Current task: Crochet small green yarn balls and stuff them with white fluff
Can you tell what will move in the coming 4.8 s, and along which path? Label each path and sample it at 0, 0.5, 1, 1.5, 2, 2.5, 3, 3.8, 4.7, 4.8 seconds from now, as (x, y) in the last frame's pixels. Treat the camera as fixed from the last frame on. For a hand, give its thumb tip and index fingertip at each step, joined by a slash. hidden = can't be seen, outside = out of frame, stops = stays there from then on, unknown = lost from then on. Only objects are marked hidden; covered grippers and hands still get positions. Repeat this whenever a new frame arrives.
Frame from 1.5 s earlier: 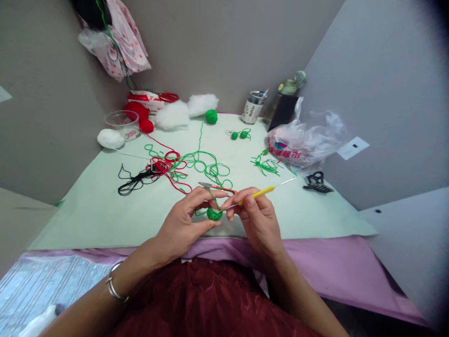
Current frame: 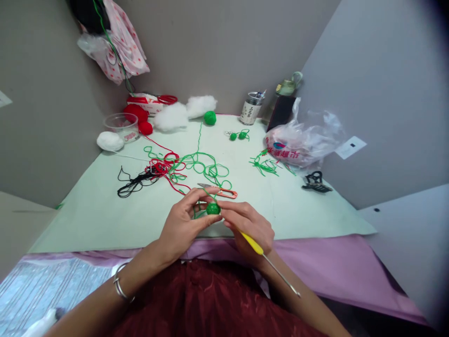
yellow-handled crochet hook: (253, 243) (253, 193) (238, 193) (237, 193) (237, 192) (235, 197) (232, 198) (241, 196) (248, 205) (246, 210)
left hand: (221, 214)/(220, 193) (223, 221)/(222, 195) (218, 217)/(225, 191) (213, 214)/(229, 186) (222, 210)/(232, 195) (218, 208)/(229, 200) (219, 210)/(225, 205) (224, 211)/(227, 191) (220, 208)/(223, 183) (219, 210)/(224, 184)
right hand: (226, 222)/(216, 216) (243, 192)/(234, 197) (223, 202)/(217, 195) (220, 205)/(220, 210) (221, 205)/(221, 209) (214, 207)/(217, 216) (212, 208)/(216, 216) (233, 194)/(226, 201) (230, 203)/(224, 205) (224, 208)/(219, 208)

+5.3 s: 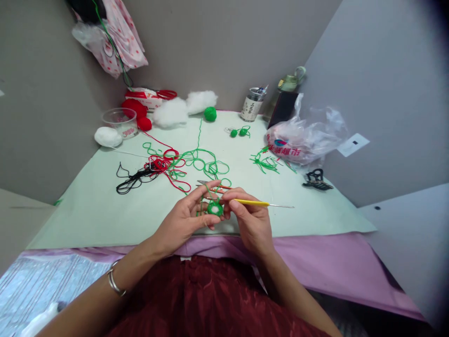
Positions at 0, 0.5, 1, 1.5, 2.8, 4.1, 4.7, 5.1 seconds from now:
yellow-handled crochet hook: (252, 203) (252, 206) (251, 211) (257, 199) (259, 206) (270, 261) (247, 197) (257, 198)
small green crocheted ball: (215, 210) (215, 214) (215, 217) (215, 212) (217, 219) (216, 212) (217, 217) (216, 207)
left hand: (224, 217)/(222, 182) (225, 219)/(218, 179) (222, 225)/(211, 174) (222, 217)/(211, 174) (224, 222)/(220, 187) (221, 209)/(211, 177) (232, 225)/(218, 182) (225, 218)/(225, 188)
right hand: (230, 201)/(224, 199) (228, 204)/(222, 202) (226, 209)/(219, 207) (241, 199)/(231, 201) (235, 216)/(226, 223) (230, 233)/(224, 221) (244, 197)/(234, 207) (247, 201)/(239, 207)

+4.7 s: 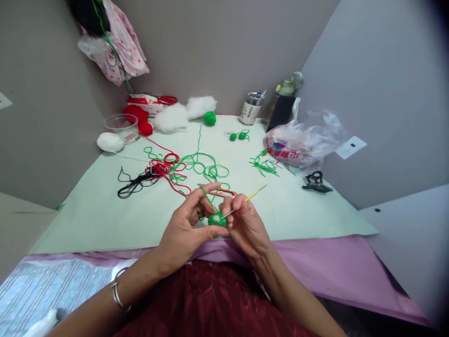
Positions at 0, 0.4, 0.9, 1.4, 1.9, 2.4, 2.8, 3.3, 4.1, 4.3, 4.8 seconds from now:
yellow-handled crochet hook: (246, 200) (255, 202) (245, 202) (242, 203) (245, 207) (250, 205) (255, 215) (254, 242) (265, 221) (269, 212) (271, 208)
small green crocheted ball: (217, 220) (215, 211) (214, 216) (214, 219) (216, 218) (214, 204) (214, 206) (216, 216) (208, 211) (201, 209) (212, 212)
left hand: (231, 229)/(218, 186) (225, 221)/(225, 191) (218, 218)/(227, 195) (219, 221)/(228, 204) (219, 222)/(224, 200) (213, 204)/(210, 183) (218, 208)/(216, 191) (220, 211)/(220, 185) (208, 202)/(218, 186) (205, 200)/(216, 191) (211, 205)/(223, 198)
right hand: (242, 201)/(233, 211) (246, 204)/(238, 210) (236, 205)/(229, 214) (231, 206)/(224, 214) (232, 209)/(226, 217) (233, 204)/(226, 202) (232, 207)/(224, 202) (224, 220)/(222, 211) (240, 214)/(232, 210) (249, 207)/(242, 205) (250, 201)/(242, 199)

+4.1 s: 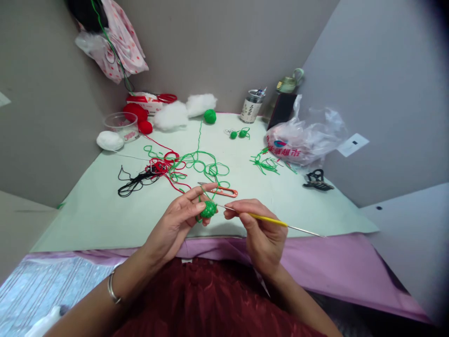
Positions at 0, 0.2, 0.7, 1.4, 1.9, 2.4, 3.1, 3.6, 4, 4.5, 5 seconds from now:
yellow-handled crochet hook: (265, 219) (269, 210) (272, 206) (270, 215) (256, 220) (254, 222) (258, 205) (262, 205) (258, 242) (247, 265) (248, 258)
small green crocheted ball: (208, 209) (201, 207) (212, 210) (216, 213) (216, 218) (216, 223) (215, 217) (214, 219) (210, 215) (218, 213) (218, 212)
left hand: (208, 200)/(218, 184) (205, 198)/(216, 189) (211, 204)/(223, 196) (216, 209)/(225, 198) (223, 222)/(223, 186) (222, 225)/(222, 183) (224, 220)/(221, 184) (223, 223)/(223, 189) (223, 217)/(214, 185) (220, 214)/(215, 183) (218, 210)/(220, 189)
right hand: (241, 212)/(232, 207) (250, 205)/(243, 203) (250, 199)/(242, 197) (244, 208)/(235, 205) (231, 216)/(221, 213) (225, 219)/(219, 214) (240, 206)/(231, 207) (245, 207)/(234, 212) (228, 226)/(214, 221) (227, 229)/(214, 228) (225, 226)/(215, 218)

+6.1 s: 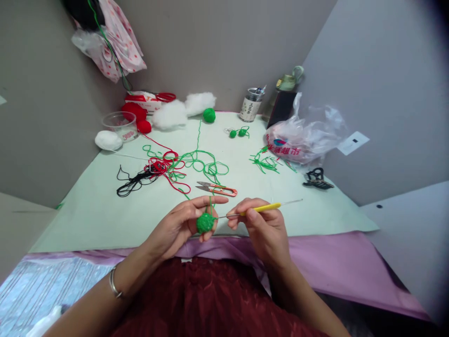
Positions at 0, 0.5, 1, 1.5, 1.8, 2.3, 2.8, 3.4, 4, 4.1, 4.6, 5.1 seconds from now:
yellow-handled crochet hook: (262, 209) (265, 206) (261, 216) (263, 225) (260, 210) (263, 222) (262, 224) (253, 253) (266, 236) (267, 229) (262, 209) (256, 201)
small green crocheted ball: (206, 222) (218, 218) (217, 220) (215, 219) (213, 219) (211, 217) (211, 218) (211, 217) (212, 215) (210, 215) (206, 219) (208, 215)
left hand: (205, 210)/(226, 201) (217, 216)/(225, 196) (225, 229)/(224, 186) (221, 226)/(221, 185) (222, 227)/(221, 190) (221, 223)/(220, 189) (220, 223)/(219, 189) (221, 218)/(218, 188) (219, 216)/(221, 189) (218, 218)/(218, 187) (212, 211)/(224, 197) (211, 211)/(219, 196)
right hand: (247, 210)/(238, 211) (250, 208)/(240, 210) (237, 214)/(224, 215) (232, 214)/(222, 215) (238, 211)/(229, 210) (235, 220)/(223, 221) (233, 221)/(221, 223) (224, 228)/(214, 223) (233, 220)/(226, 214) (235, 218)/(226, 214) (241, 210)/(233, 210) (245, 200)/(238, 204)

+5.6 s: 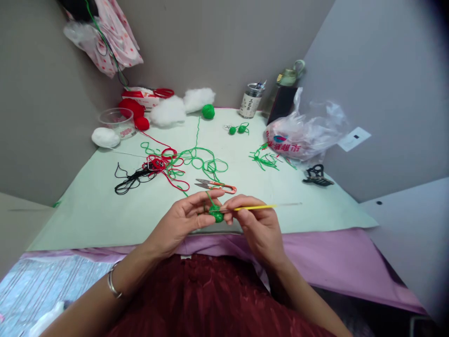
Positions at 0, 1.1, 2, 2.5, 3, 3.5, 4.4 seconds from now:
yellow-handled crochet hook: (255, 208) (259, 204) (250, 252) (270, 225) (256, 201) (256, 201) (220, 136)
small green crocheted ball: (217, 214) (214, 217) (215, 216) (214, 215) (212, 212) (219, 212) (196, 151)
left hand: (219, 217)/(223, 193) (219, 224)/(217, 180) (226, 223)/(218, 182) (215, 214)/(221, 188) (212, 207)/(222, 192) (215, 205)/(227, 190) (197, 142)/(207, 130)
right hand: (238, 210)/(228, 207) (240, 205)/(230, 208) (223, 228)/(217, 219) (243, 216)/(233, 212) (244, 199)/(233, 204) (234, 199)/(223, 200) (201, 136)/(196, 139)

